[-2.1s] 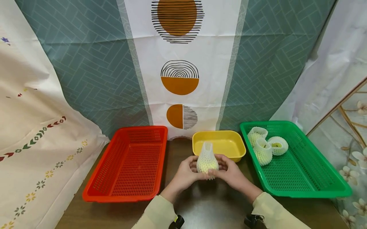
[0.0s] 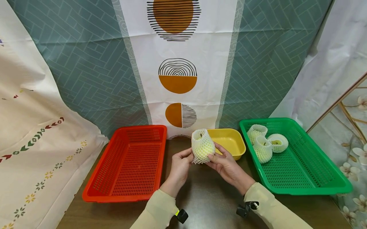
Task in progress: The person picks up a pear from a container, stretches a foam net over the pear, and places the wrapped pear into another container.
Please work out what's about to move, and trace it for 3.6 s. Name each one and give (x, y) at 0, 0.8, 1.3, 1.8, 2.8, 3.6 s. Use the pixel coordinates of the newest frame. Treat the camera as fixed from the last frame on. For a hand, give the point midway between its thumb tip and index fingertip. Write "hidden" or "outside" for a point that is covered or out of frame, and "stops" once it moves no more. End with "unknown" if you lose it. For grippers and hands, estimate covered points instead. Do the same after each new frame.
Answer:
pear in white foam net: (203, 148) (202, 144) (197, 142) (201, 142) (206, 140) (236, 126)
left hand: (193, 150) (198, 146) (192, 142) (192, 143) (195, 142) (218, 136)
right hand: (208, 148) (206, 150) (206, 148) (205, 142) (204, 141) (235, 127)

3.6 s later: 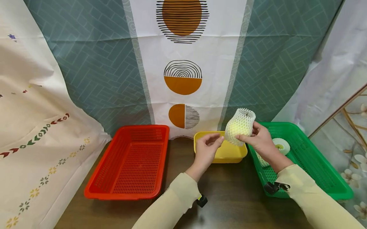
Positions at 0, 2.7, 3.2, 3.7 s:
left hand: (222, 137) (261, 163) stops

